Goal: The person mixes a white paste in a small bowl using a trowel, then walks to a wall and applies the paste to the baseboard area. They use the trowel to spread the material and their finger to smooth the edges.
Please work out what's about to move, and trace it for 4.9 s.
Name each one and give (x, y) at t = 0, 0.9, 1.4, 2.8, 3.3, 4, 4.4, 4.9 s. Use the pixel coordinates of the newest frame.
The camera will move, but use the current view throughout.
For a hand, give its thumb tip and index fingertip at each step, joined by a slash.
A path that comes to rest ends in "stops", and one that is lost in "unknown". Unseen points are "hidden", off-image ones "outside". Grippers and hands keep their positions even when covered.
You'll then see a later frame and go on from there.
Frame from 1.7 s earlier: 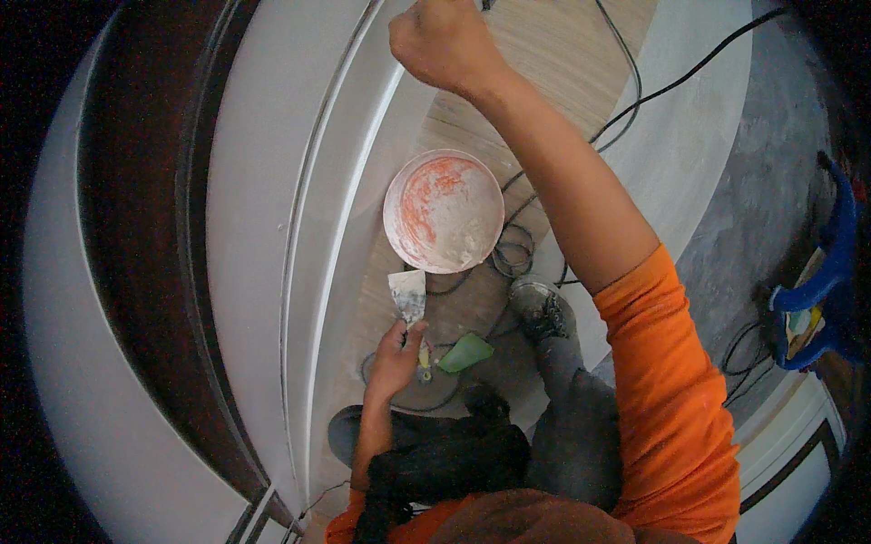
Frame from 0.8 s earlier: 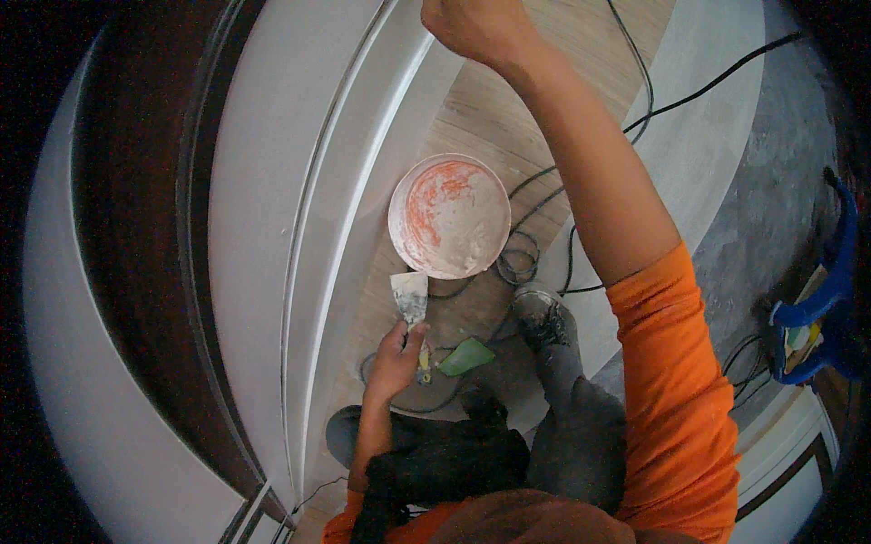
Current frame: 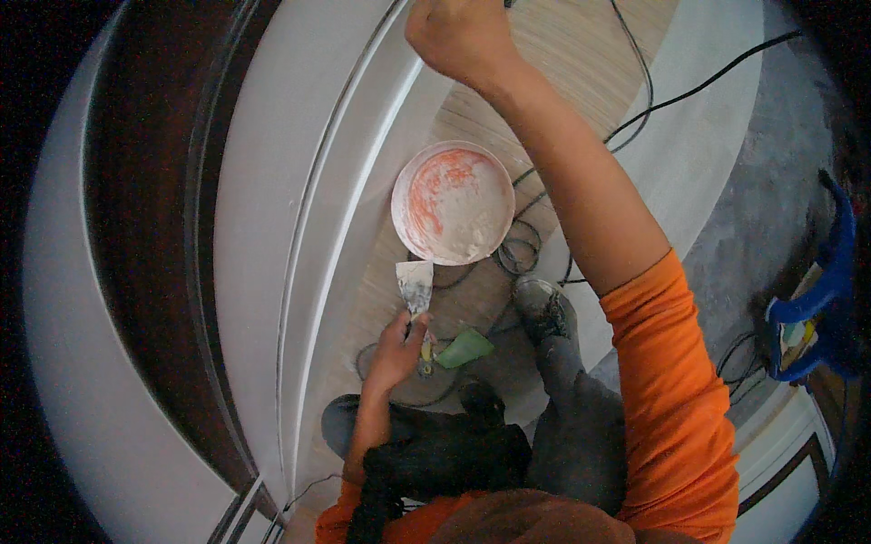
right hand: (437, 0)/outside (416, 15)/outside (393, 75)/outside (410, 47)/outside (446, 32)/outside (385, 89)/outside (461, 20)/outside outside

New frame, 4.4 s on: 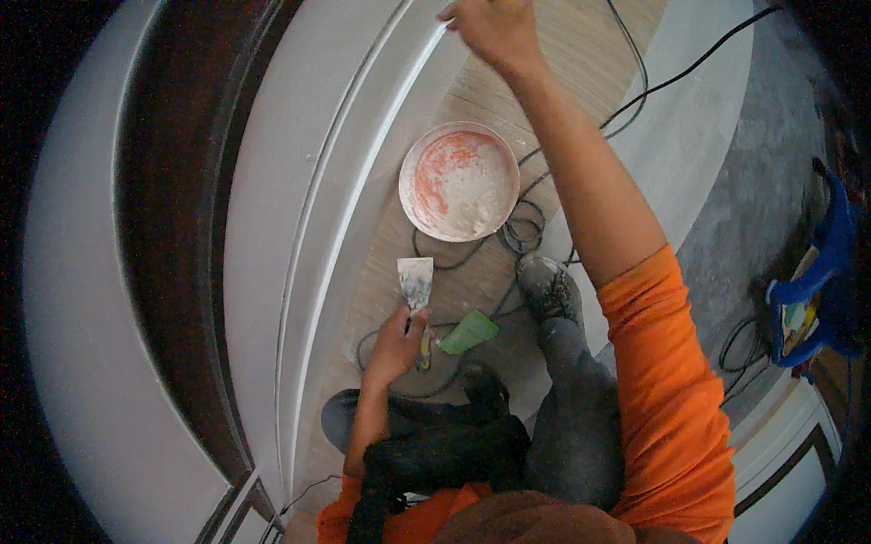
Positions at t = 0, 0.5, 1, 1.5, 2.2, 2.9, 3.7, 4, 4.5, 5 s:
putty knife with yellow-grey handle: (416, 306) (414, 306) (415, 305) (415, 305) (416, 306) (426, 302) (420, 339) (431, 362) (395, 399) (358, 505)
left hand: (423, 313)/(418, 310) (422, 311)/(416, 315) (423, 313)/(419, 307) (426, 311)/(413, 309) (425, 312)/(416, 310) (431, 309)/(425, 312) (426, 351)/(424, 350) (437, 382)/(437, 373) (406, 409)/(415, 393) (383, 510)/(362, 481)
right hand: outside outside outside outside (423, 30)/outside (378, 110)/(393, 17) (396, 68)/outside (427, 116)/(432, 29) (522, 103)/(506, 81) (484, 133)/(480, 135)

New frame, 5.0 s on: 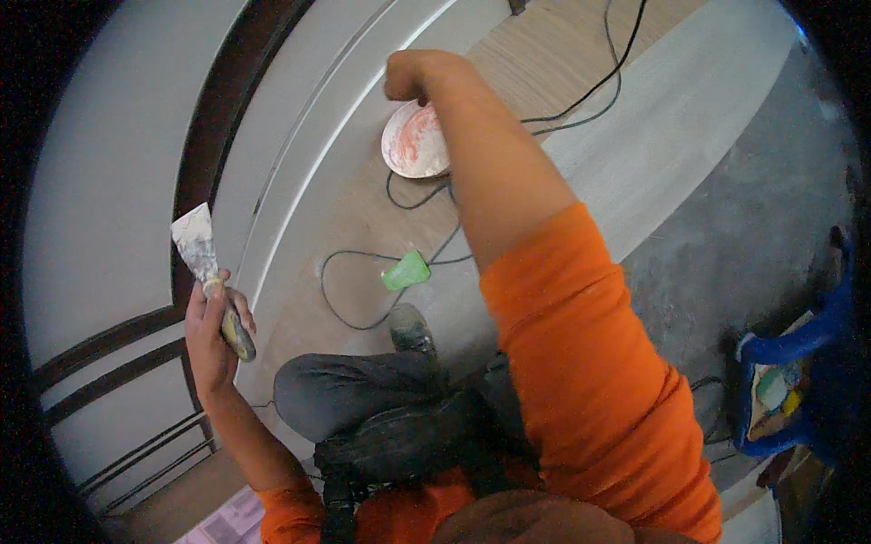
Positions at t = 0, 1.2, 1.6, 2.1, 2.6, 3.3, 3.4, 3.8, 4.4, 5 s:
putty knife with yellow-grey handle: (210, 276) (381, 185) (389, 178) (385, 182) (388, 180) (390, 179) (389, 180) (365, 207) (216, 249) (235, 249)
left hand: (217, 284)/(225, 273) (396, 173)/(398, 184) (405, 170)/(402, 178) (393, 175)/(402, 188) (406, 175)/(404, 184) (411, 178)/(404, 185) (411, 178)/(403, 185) (385, 211)/(379, 217) (239, 252)/(237, 267) (252, 250)/(256, 266)
right hand: (405, 89)/(408, 92) (504, 142)/(497, 132) (460, 177)/(457, 164) (454, 171)/(456, 167) (448, 177)/(433, 149) (447, 185)/(438, 161) (441, 177)/(437, 157) (414, 94)/(422, 84) (418, 3)/outside (373, 21)/outside

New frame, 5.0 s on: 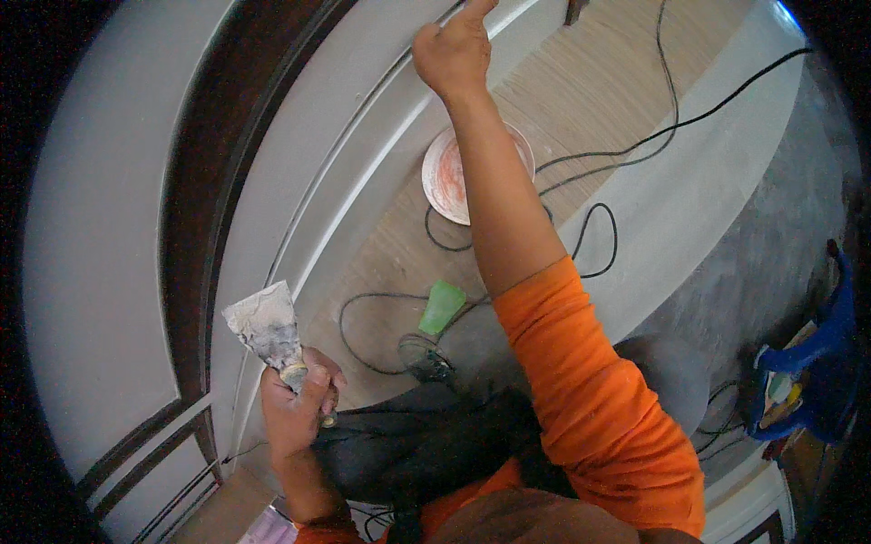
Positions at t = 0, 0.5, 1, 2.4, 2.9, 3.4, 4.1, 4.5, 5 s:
left hand: (319, 363)/(318, 373) (334, 373)/(336, 385) (329, 366)/(331, 378) (334, 378)/(337, 390) (331, 375)/(333, 386) (327, 382)/(330, 393) (317, 371)/(310, 379) (310, 372)/(315, 369) (318, 370)/(319, 368)
right hand: (437, 25)/outside (413, 79)/(457, 25) outside (457, 71)/(514, 32) (475, 31)/outside (423, 54)/(465, 4) (432, 141)/(441, 93) (533, 188)/(502, 178) (538, 207)/(513, 193)

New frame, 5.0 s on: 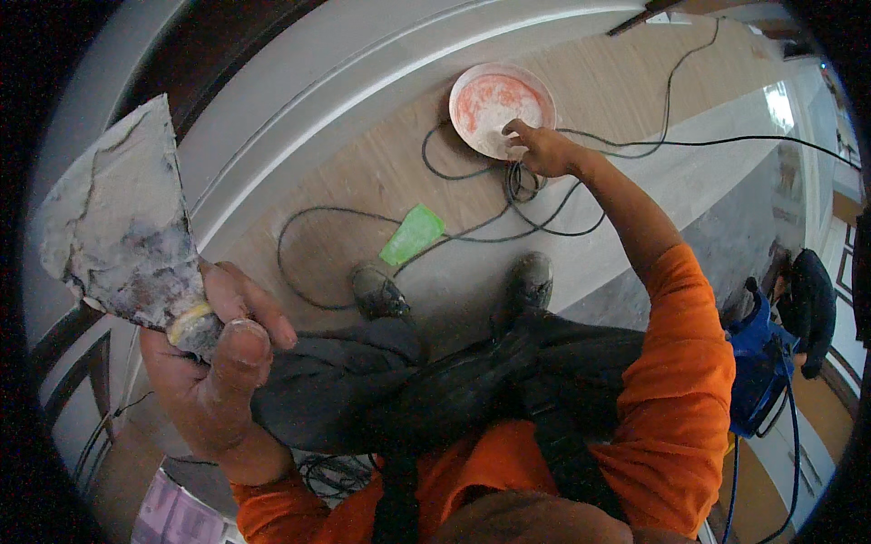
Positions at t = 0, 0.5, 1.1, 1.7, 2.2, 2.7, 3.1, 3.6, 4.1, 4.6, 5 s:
putty knife with yellow-grey handle: (174, 307) (172, 307) (179, 298) (184, 318) (182, 323) (186, 323) (194, 321) (198, 315) (199, 323) (192, 325) (189, 321)
left hand: (252, 333)/(234, 317) (258, 334)/(233, 315) (265, 310)/(241, 299) (262, 305)/(230, 299) (265, 321)/(233, 314) (275, 323)/(241, 313) (285, 315)/(240, 306) (295, 313)/(247, 310) (293, 320)/(251, 316) (279, 322)/(239, 314) (267, 314)/(232, 311)
right hand: (530, 158)/(508, 134) (520, 157)/(505, 137) (590, 53)/(596, 38) outside outside (565, 6)/outside (546, 6)/outside (471, 21)/outside outside (430, 23)/outside (375, 62)/(452, 4)

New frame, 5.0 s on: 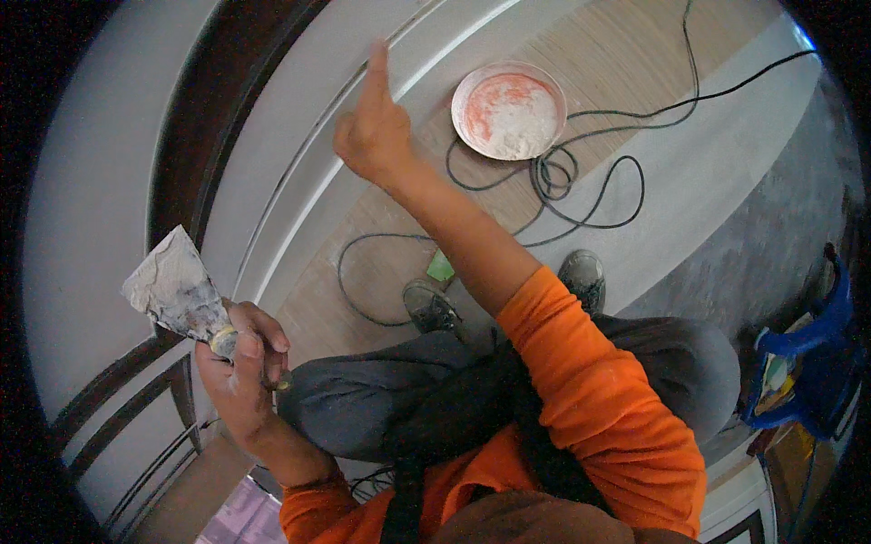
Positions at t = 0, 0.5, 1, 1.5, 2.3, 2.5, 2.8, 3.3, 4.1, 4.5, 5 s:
right hand: (354, 122)/(391, 49) (473, 13)/outside (466, 12)/outside (387, 93)/(393, 35) outside (443, 1)/outside outside outside (476, 5)/outside (436, 41)/outside (381, 85)/(411, 7)

